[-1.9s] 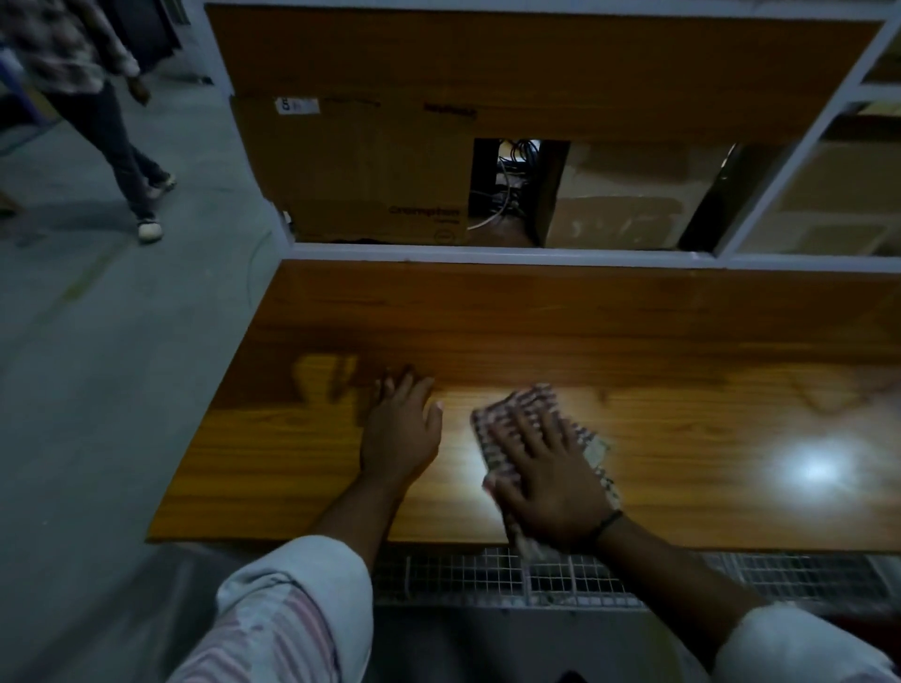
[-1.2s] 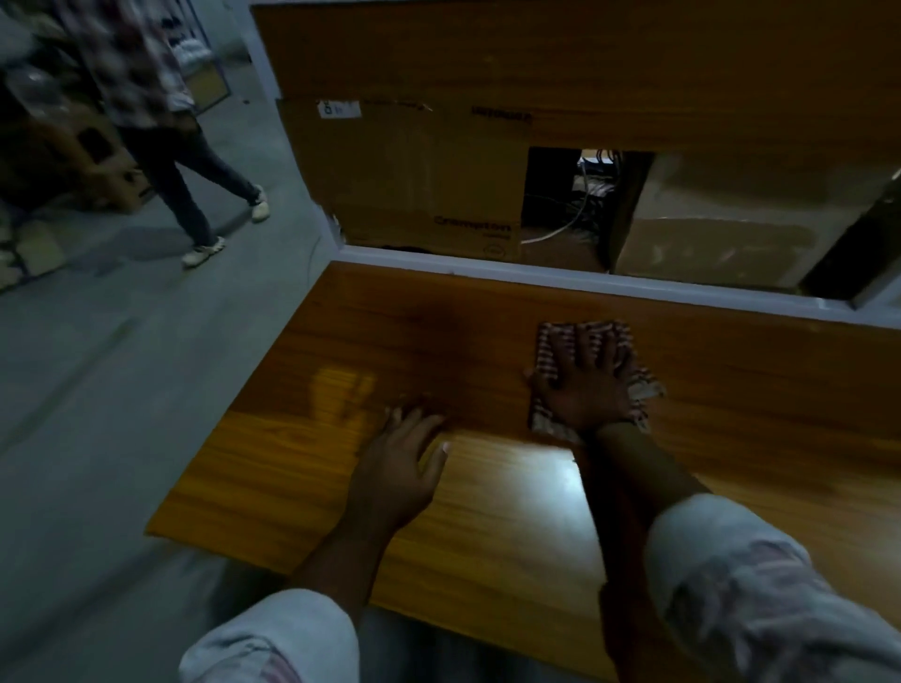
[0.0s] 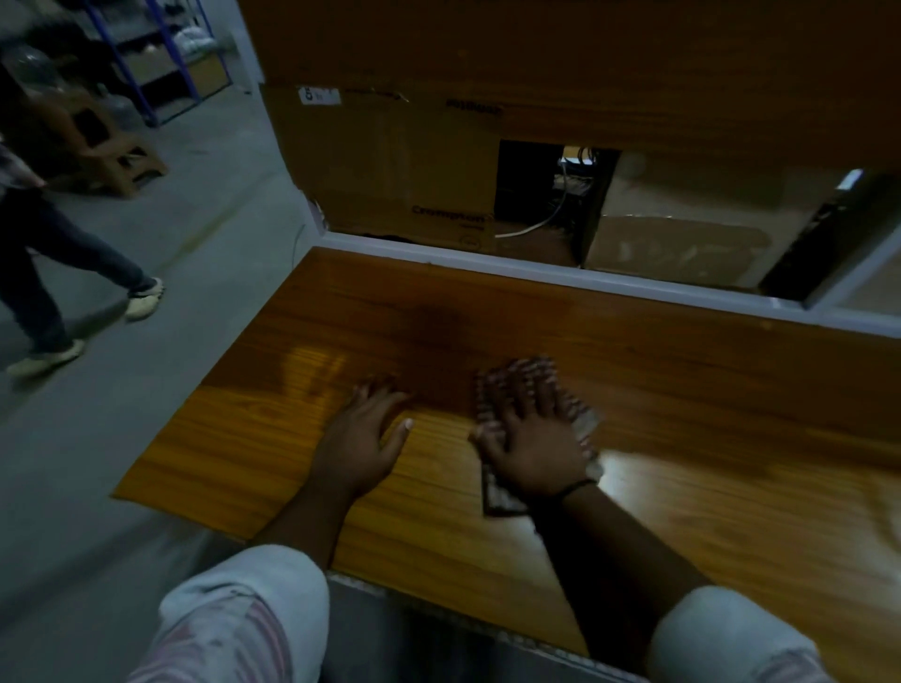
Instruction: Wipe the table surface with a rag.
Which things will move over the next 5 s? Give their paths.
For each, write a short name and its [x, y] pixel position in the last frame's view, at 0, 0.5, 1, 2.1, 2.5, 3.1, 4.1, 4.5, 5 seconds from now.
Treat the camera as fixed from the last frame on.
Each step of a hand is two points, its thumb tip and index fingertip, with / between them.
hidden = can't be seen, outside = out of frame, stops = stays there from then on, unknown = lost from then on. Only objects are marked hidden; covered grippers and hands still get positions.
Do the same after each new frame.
checkered cloth rag: [532, 434] [605, 528] [678, 570] [650, 359] [644, 341] [733, 459] [803, 651] [803, 588] [837, 494]
left hand: [410, 419]/[408, 391] [411, 424]/[408, 396] [556, 485]/[554, 425] [561, 470]/[560, 417] [560, 468]/[562, 416] [565, 473]/[566, 420] [659, 505]/[674, 454] [658, 499]/[671, 446] [660, 495]/[675, 441]
right hand: [477, 428]/[493, 380] [532, 505]/[568, 454] [611, 526]/[658, 482] [595, 350]/[606, 321] [599, 339]/[604, 307] [665, 454]/[677, 405] [741, 592]/[791, 546] [752, 535]/[793, 495] [784, 442]/[837, 429]

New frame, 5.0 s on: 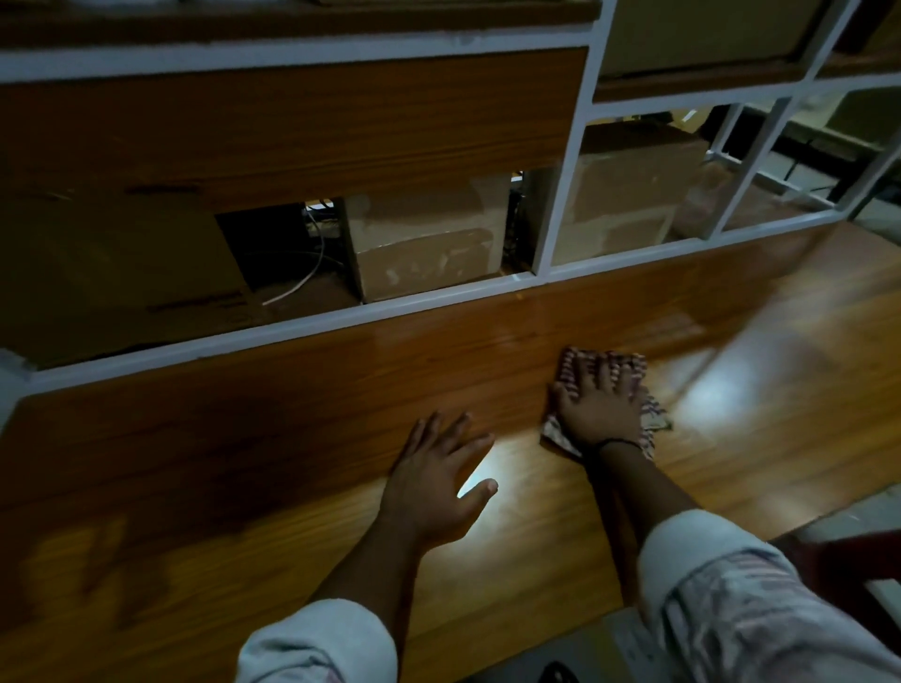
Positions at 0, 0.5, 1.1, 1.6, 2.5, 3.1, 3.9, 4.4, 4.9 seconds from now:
checkered cloth rag: [602, 403] [543, 356] [512, 381] [576, 537] [712, 411] [604, 332] [783, 390] [802, 467] [819, 469]
left hand: [496, 476]/[490, 424] [495, 474]/[487, 424] [497, 475]/[490, 425] [499, 483]/[492, 433] [609, 400]/[592, 363] [612, 395]/[598, 357] [612, 401]/[592, 367] [609, 404]/[588, 371] [718, 411]/[697, 365]
right hand: [559, 382]/[584, 356] [489, 348]/[507, 317] [490, 380]/[490, 344] [517, 541]/[524, 473] [651, 397]/[662, 362] [575, 334]/[570, 301] [734, 370]/[747, 345] [758, 435]/[770, 406] [778, 435]/[795, 405]

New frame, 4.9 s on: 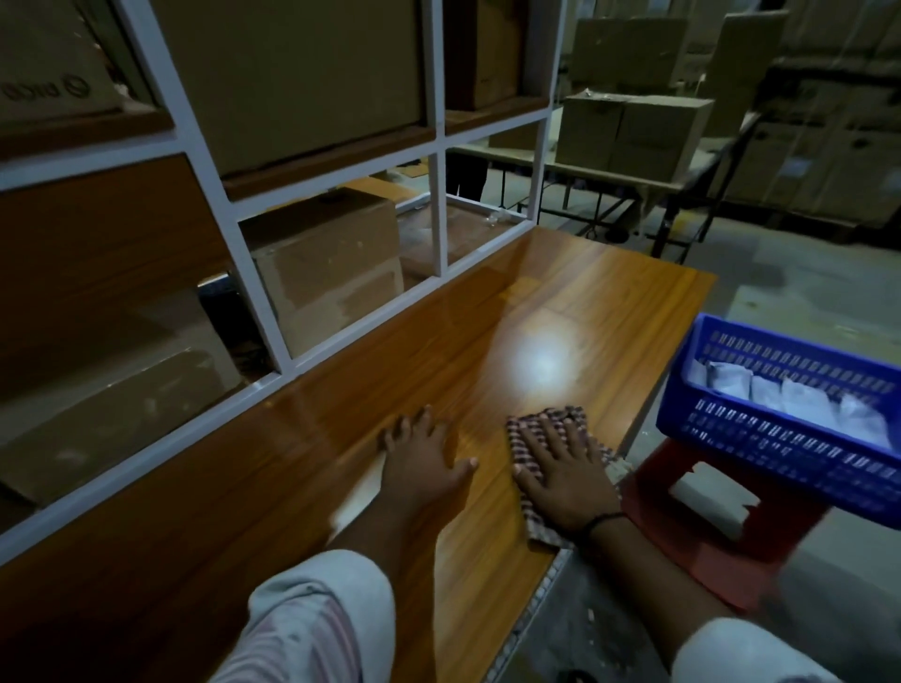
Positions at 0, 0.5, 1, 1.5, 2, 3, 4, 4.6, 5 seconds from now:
checkered cloth rag: [560, 473] [542, 416] [496, 364] [426, 333] [516, 309] [550, 440] [592, 348] [560, 303] [527, 300]
left hand: [474, 455]/[449, 412] [473, 394]/[450, 368] [473, 390]/[450, 365] [473, 388]/[449, 364] [474, 389]/[451, 363] [473, 395]/[450, 368] [529, 327]/[507, 310] stops
right hand: [520, 459]/[529, 419] [506, 421]/[497, 386] [470, 360]/[459, 337] [400, 340]/[394, 319] [483, 310]/[485, 293] [519, 439]/[514, 400] [565, 346]/[557, 322] [536, 301]/[528, 285] [506, 300]/[495, 283]

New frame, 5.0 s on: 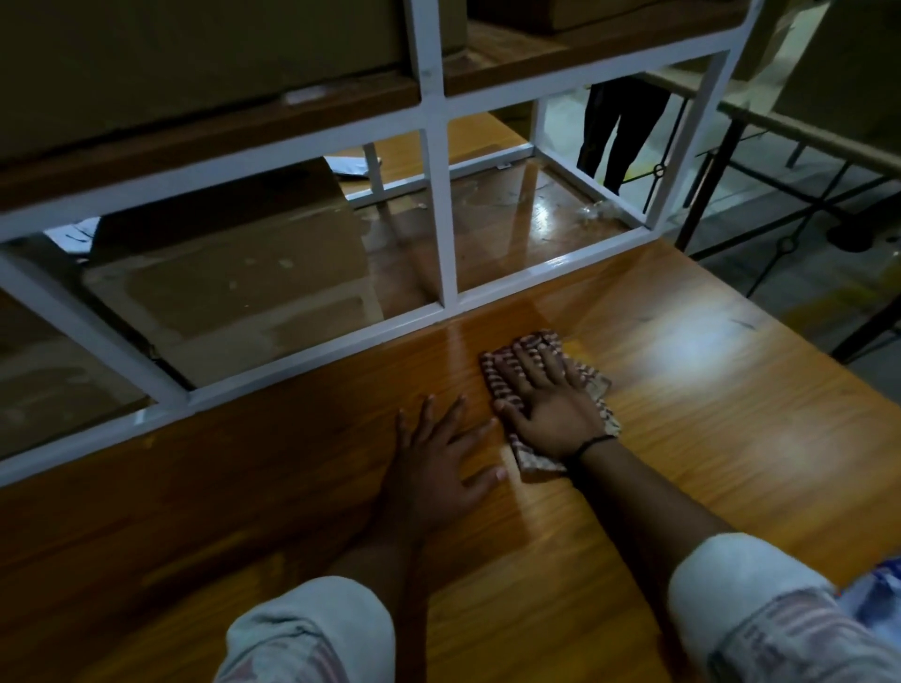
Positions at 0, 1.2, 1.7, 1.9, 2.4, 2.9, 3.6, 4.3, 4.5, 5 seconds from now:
checkered cloth rag: [546, 401] [612, 401] [593, 652] [704, 632] [753, 548] [737, 388] [639, 306] [668, 335] [741, 327] [776, 370]
left hand: [500, 466]/[489, 414] [502, 470]/[491, 418] [499, 475]/[491, 420] [508, 485]/[497, 424] [613, 444]/[602, 391] [628, 394]/[612, 354] stops
right hand: [507, 394]/[510, 352] [573, 397]/[580, 358] [532, 633]/[544, 555] [637, 581]/[679, 527] [712, 505]/[739, 460] [686, 372]/[699, 337] [593, 300]/[598, 271] [628, 328]/[626, 296] [694, 313]/[703, 287] [731, 352]/[741, 320]

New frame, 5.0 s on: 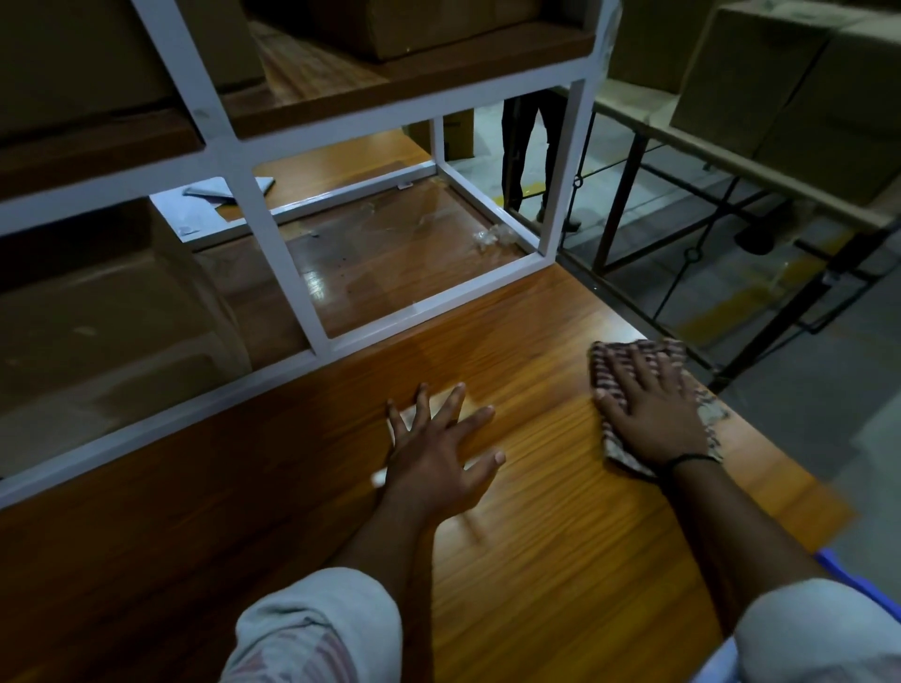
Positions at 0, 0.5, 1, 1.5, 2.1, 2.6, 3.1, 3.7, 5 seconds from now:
checkered cloth rag: [652, 407] [670, 484] [692, 532] [690, 490] [587, 327] [575, 316] [689, 417] [728, 566] [564, 381]
right hand: [607, 392]/[620, 353] [617, 472]/[626, 420] [624, 495]/[653, 453] [632, 462]/[655, 419] [538, 313]/[559, 286] [533, 303]/[553, 275] [633, 396]/[658, 357] [665, 525]/[704, 480] [528, 366]/[536, 329]

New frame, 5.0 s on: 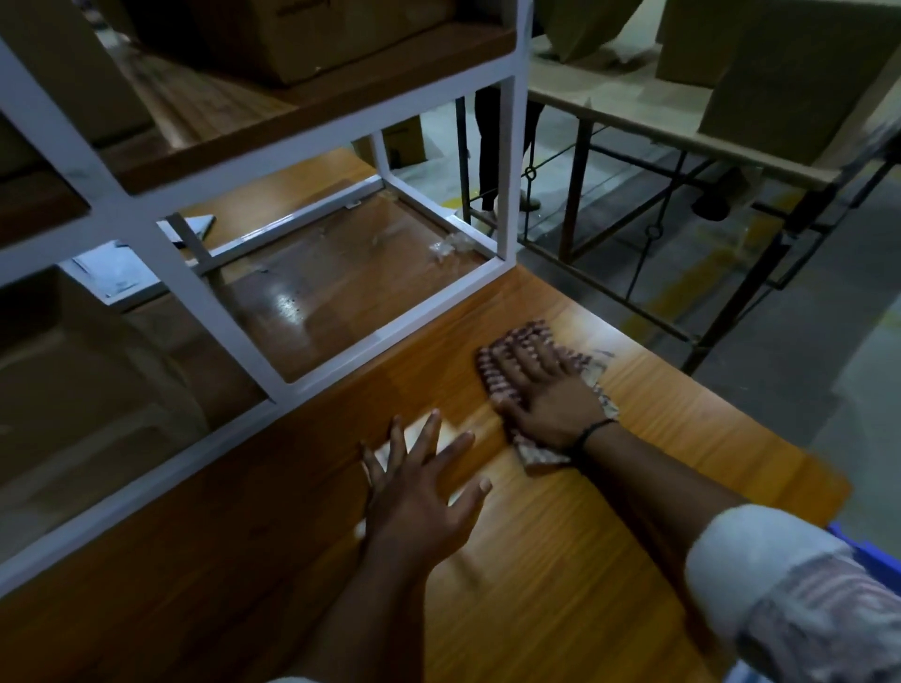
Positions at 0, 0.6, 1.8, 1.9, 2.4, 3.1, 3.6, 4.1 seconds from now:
checkered cloth rag: [542, 393] [509, 327] [599, 592] outside outside outside [566, 547] [440, 572]
left hand: [486, 476]/[467, 427] [487, 474]/[470, 425] [470, 524]/[458, 467] [449, 557]/[444, 497] [314, 660]/[308, 590] [308, 662]/[303, 589] [316, 654]/[305, 587] [323, 647]/[306, 578]
right hand: [502, 383]/[506, 341] [457, 331]/[472, 295] [518, 603]/[530, 518] outside/[463, 629] outside/[447, 605] outside/[413, 625] [494, 535]/[522, 469] [378, 600]/[379, 512]

